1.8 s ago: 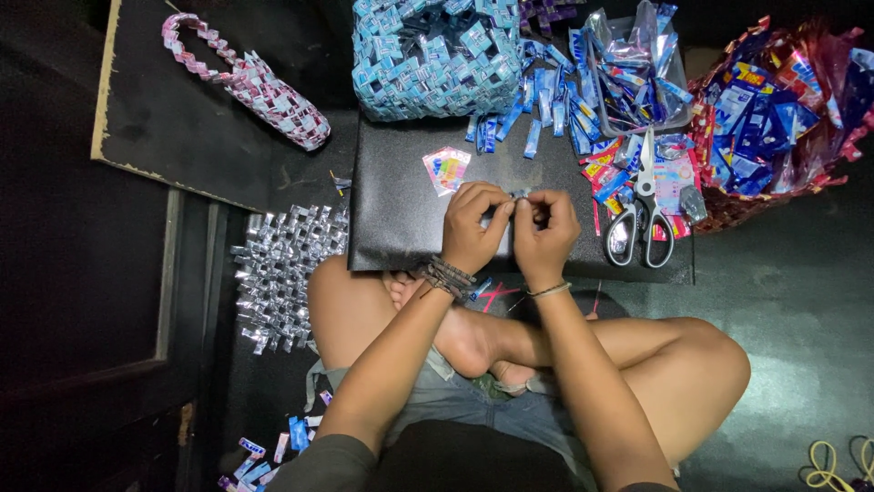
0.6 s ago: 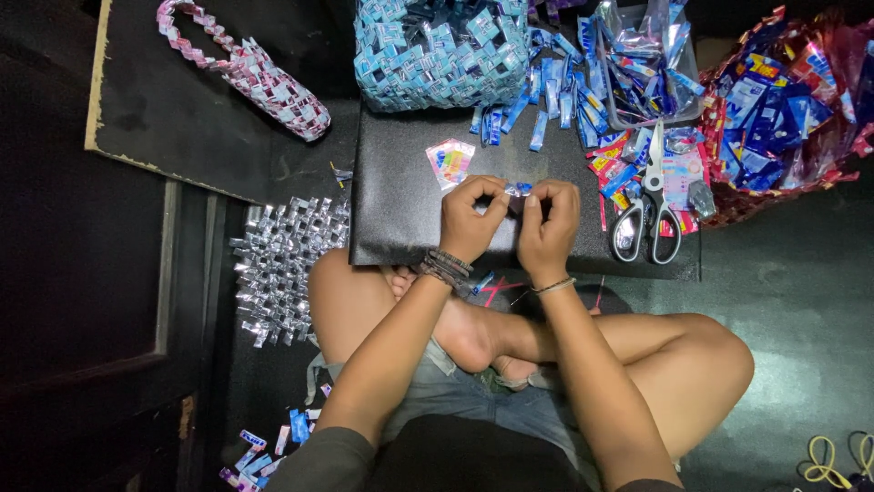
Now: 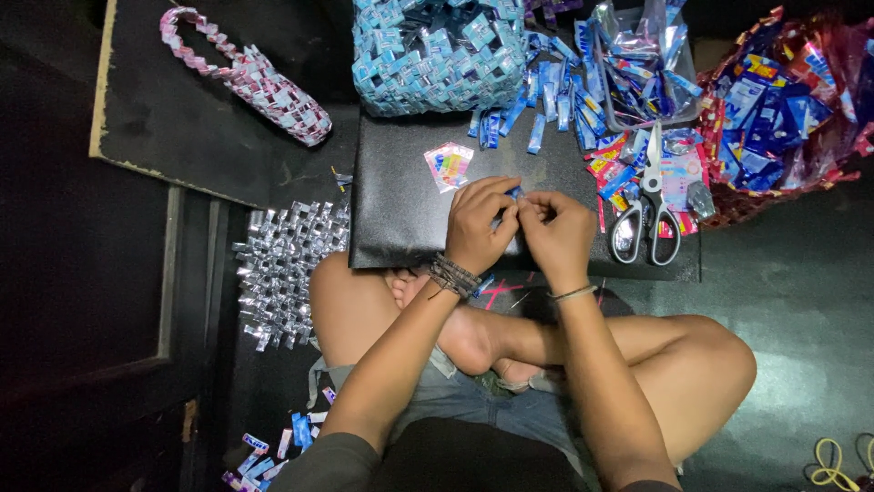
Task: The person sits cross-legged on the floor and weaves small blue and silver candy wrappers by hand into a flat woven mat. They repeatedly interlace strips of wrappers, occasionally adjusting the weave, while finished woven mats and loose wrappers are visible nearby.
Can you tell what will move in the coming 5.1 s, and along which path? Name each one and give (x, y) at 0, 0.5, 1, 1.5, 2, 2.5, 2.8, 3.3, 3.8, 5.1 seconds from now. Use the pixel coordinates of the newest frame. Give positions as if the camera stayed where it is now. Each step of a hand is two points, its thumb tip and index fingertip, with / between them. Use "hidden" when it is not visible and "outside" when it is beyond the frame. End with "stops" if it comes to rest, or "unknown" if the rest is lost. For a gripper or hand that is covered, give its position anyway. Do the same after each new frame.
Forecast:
blue and silver foil wrapper: (516, 195) (515, 192) (513, 188) (515, 184) (521, 184) (515, 177) (522, 181) (509, 186) (513, 198) (504, 207)
left hand: (514, 204)/(515, 208) (522, 204)/(521, 203) (511, 195)/(511, 199) (513, 197)/(512, 199) (507, 192)/(507, 198) (503, 190)/(503, 194) (515, 198)/(511, 200) (500, 190)/(499, 198) (504, 196)/(502, 204) (489, 189)/(492, 176)
right hand: (524, 202)/(527, 202) (529, 200)/(531, 194) (517, 206)/(521, 196) (521, 204)/(522, 198) (533, 198)/(533, 205) (516, 195)/(522, 196) (528, 195)/(530, 201) (533, 196)/(528, 192) (527, 193)/(525, 204) (504, 223)/(516, 226)

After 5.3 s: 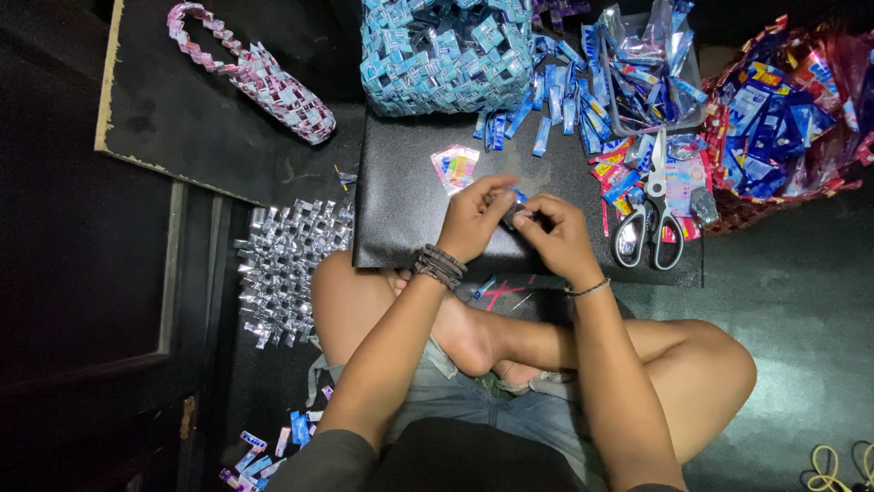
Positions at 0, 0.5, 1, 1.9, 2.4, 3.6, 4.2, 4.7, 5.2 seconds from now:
left hand: (510, 192)/(515, 180) (510, 193)/(509, 196) (510, 195)/(511, 193) (507, 193)/(508, 199) (502, 194)/(508, 198) (498, 186)/(508, 189) (516, 198)/(516, 203) stops
right hand: (515, 216)/(521, 218) (516, 213)/(527, 208) (530, 206)/(543, 178) (540, 194)/(535, 208) (530, 199)/(526, 191) (535, 194)/(529, 187) (526, 197)/(523, 191) (548, 188)/(531, 194) (547, 192)/(532, 186)

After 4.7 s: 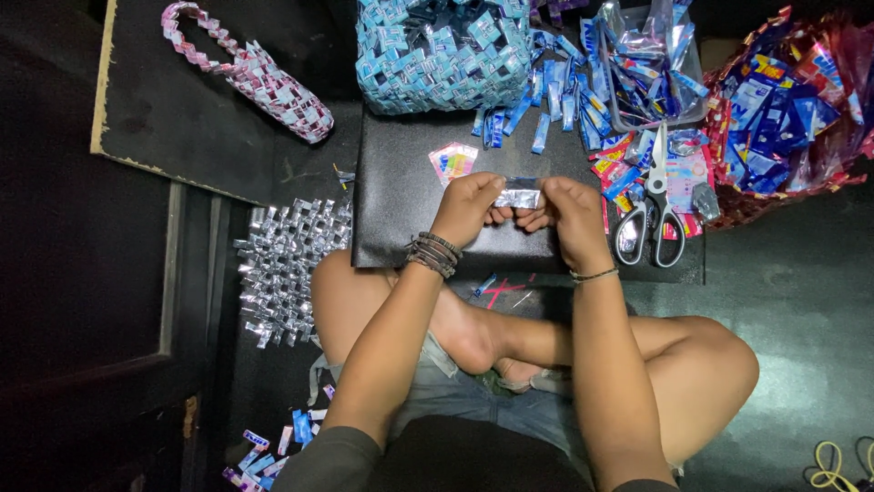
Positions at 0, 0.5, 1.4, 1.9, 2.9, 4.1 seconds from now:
left hand: (500, 184)/(511, 187) (508, 189)/(517, 191) (507, 195)/(516, 186) (503, 196)/(512, 190) (518, 197)/(519, 188) (516, 197)/(519, 192)
right hand: (548, 181)/(531, 188) (547, 186)/(532, 179) (540, 197)/(530, 186) (539, 200)/(530, 192) (531, 192)/(533, 182) (538, 185)/(532, 184)

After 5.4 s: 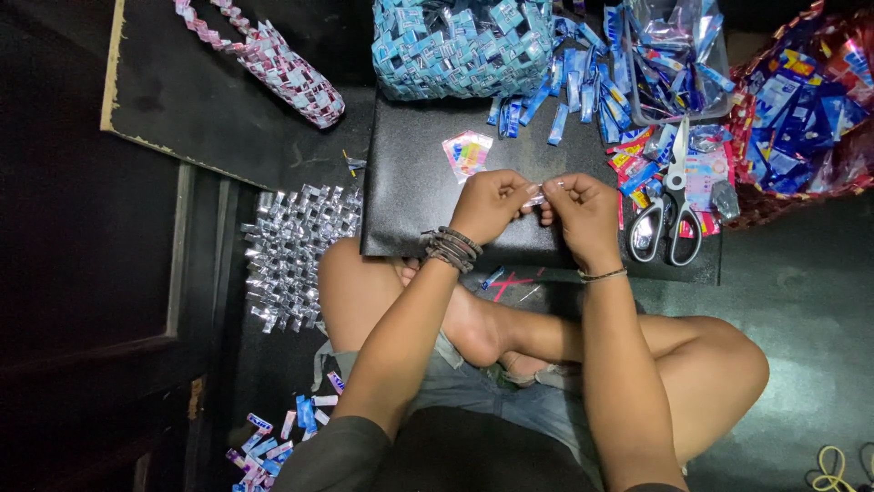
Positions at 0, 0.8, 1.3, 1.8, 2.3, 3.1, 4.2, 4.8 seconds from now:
left hand: (530, 189)/(535, 192) (523, 174)/(526, 181) (530, 183)/(528, 185) (532, 186)/(533, 185) (522, 183)/(522, 185) (534, 187)/(532, 187) (516, 187)/(520, 165) (520, 191)/(524, 166)
right hand: (547, 182)/(548, 189) (558, 177)/(555, 184) (558, 181)/(553, 186) (543, 187)/(544, 190) (552, 183)/(549, 189) (550, 183)/(547, 189) (573, 173)/(551, 186) (560, 199)/(564, 190)

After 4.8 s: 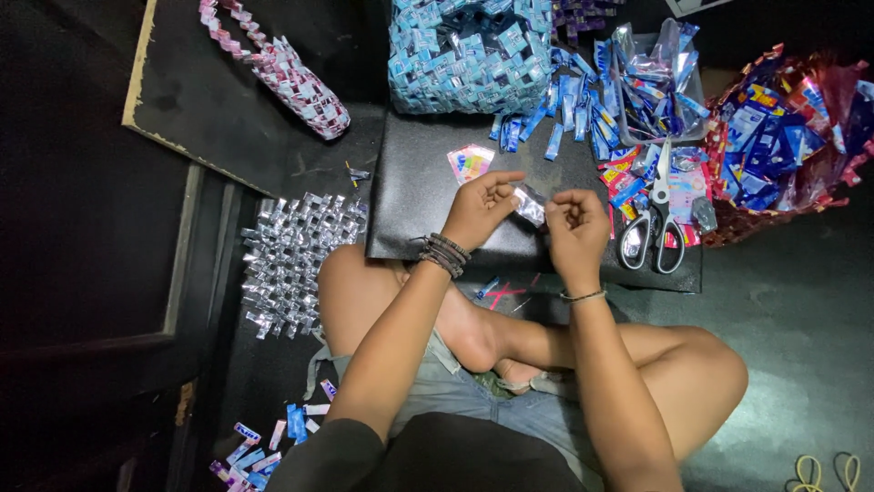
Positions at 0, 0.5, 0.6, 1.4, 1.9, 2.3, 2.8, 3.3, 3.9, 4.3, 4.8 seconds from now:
left hand: (517, 198)/(521, 175) (514, 194)/(518, 170) (513, 192)/(517, 168) (519, 192)/(524, 172) (520, 194)/(525, 183) (522, 198)/(525, 192) (518, 198)/(519, 191) (506, 186)/(508, 182) (516, 200)/(522, 178) (522, 197)/(530, 181) (525, 202)/(532, 189)
right hand: (553, 206)/(557, 198) (536, 207)/(538, 198) (534, 207)/(534, 202) (530, 199)/(531, 198) (542, 193)/(536, 198) (545, 192)/(539, 199) (529, 202)/(530, 214) (517, 213)/(519, 213) (540, 210)/(547, 214) (537, 210)/(540, 212) (532, 212)/(529, 203)

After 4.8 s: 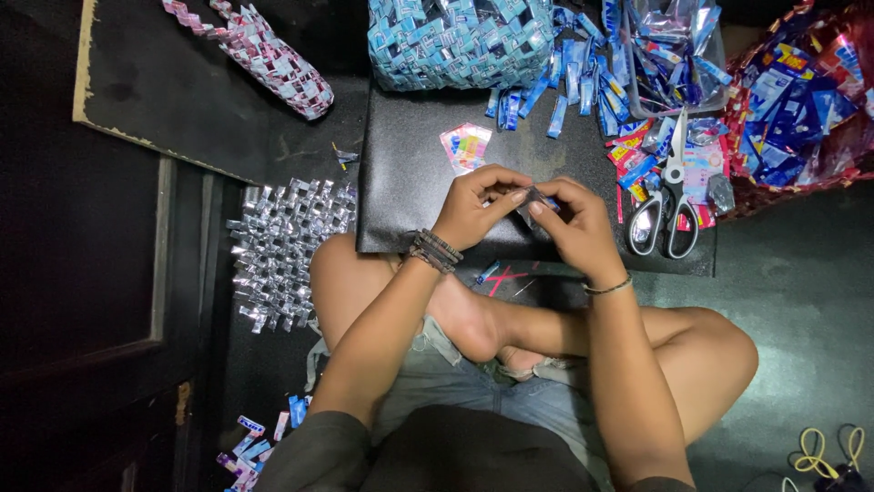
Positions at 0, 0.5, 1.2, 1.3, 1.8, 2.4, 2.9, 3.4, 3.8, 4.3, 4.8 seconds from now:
blue and silver foil wrapper: (533, 208) (539, 211) (546, 216) (545, 210) (541, 209) (539, 214) (543, 212) (549, 226) (544, 234) (544, 218) (543, 223)
left hand: (524, 192)/(531, 178) (528, 204)/(536, 194) (523, 212)/(528, 212) (522, 209)/(527, 211) (523, 211)/(528, 211) (526, 210)/(531, 212) (528, 212)/(532, 216) (534, 220)/(533, 226) (531, 230)/(529, 232) (537, 218)/(521, 218) (543, 224)/(534, 220)
right hand: (531, 202)/(528, 192) (544, 211)/(544, 211) (567, 212)/(567, 189) (569, 216)/(572, 194) (549, 219)/(557, 199) (554, 222)/(551, 201) (542, 223)/(546, 208) (552, 238)/(546, 228) (566, 242)/(560, 237) (557, 224)/(554, 209) (550, 222)/(561, 227)

